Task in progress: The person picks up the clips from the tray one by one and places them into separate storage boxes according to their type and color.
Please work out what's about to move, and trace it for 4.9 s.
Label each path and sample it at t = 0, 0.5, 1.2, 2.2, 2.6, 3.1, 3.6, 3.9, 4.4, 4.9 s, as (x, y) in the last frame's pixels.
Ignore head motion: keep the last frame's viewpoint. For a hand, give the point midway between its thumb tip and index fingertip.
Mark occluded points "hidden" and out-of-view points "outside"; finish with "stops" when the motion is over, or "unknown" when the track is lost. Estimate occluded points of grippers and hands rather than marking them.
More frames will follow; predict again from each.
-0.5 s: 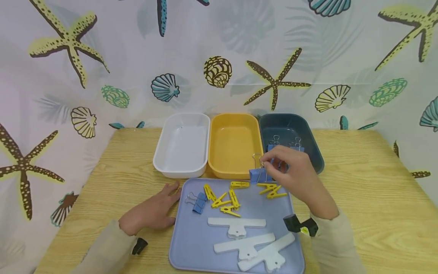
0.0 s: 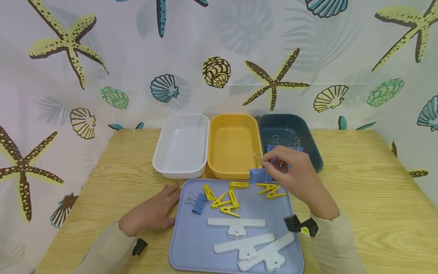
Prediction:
blue binder clip: (259, 175) (260, 174) (262, 174) (268, 169) (273, 164) (276, 160) (277, 155) (278, 152) (280, 145) (284, 141)
right hand: (263, 163) (265, 162) (265, 162) (272, 156) (278, 151) (281, 148) (284, 144) (284, 141) (283, 134) (288, 130)

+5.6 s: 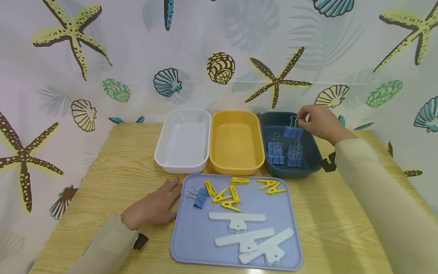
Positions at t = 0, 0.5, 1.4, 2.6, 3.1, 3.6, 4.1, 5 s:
right hand: (295, 122) (296, 118) (297, 129) (292, 125) (287, 128) (282, 130) (279, 133) (272, 137)

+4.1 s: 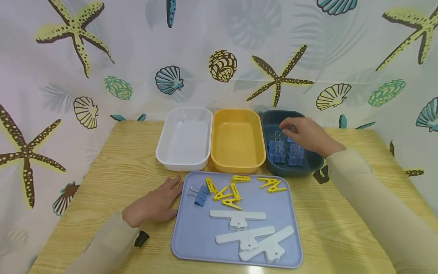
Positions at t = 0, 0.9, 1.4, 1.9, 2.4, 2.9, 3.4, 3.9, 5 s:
right hand: (280, 132) (273, 135) (270, 137) (266, 138) (263, 140) (260, 141) (256, 142) (251, 144) (240, 150)

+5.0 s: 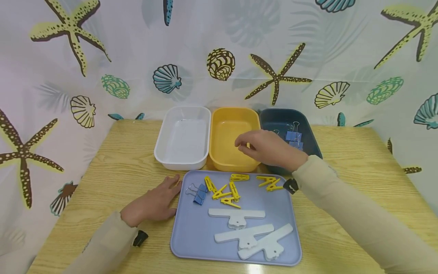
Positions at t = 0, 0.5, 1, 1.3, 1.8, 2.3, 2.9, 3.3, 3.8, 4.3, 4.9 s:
right hand: (238, 149) (234, 150) (231, 153) (228, 154) (222, 158) (218, 163) (212, 168) (207, 171) (204, 177) (199, 182) (194, 184)

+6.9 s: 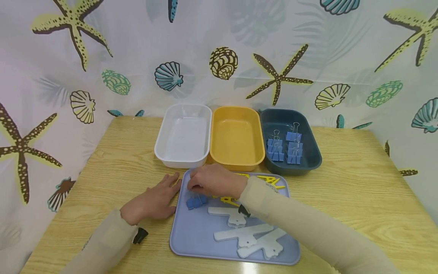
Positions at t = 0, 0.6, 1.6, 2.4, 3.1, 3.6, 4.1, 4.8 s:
blue binder clip: (197, 202) (198, 201) (203, 197) (208, 192) (212, 188) (217, 184) (222, 181) (230, 174)
left hand: (184, 190) (184, 190) (178, 197) (178, 201) stops
right hand: (195, 190) (198, 189) (202, 186) (207, 182) (210, 178) (215, 174) (220, 172) (228, 166)

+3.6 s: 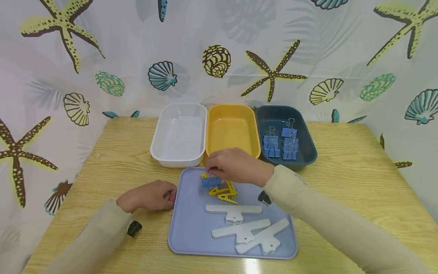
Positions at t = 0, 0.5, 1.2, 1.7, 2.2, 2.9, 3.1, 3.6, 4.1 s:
blue binder clip: (212, 182) (217, 179) (224, 171) (230, 164) (238, 160) (249, 150) (253, 147) (257, 143) (263, 136)
right hand: (210, 173) (216, 170) (223, 164) (231, 157) (237, 152) (250, 142) (253, 140) (257, 135) (264, 129)

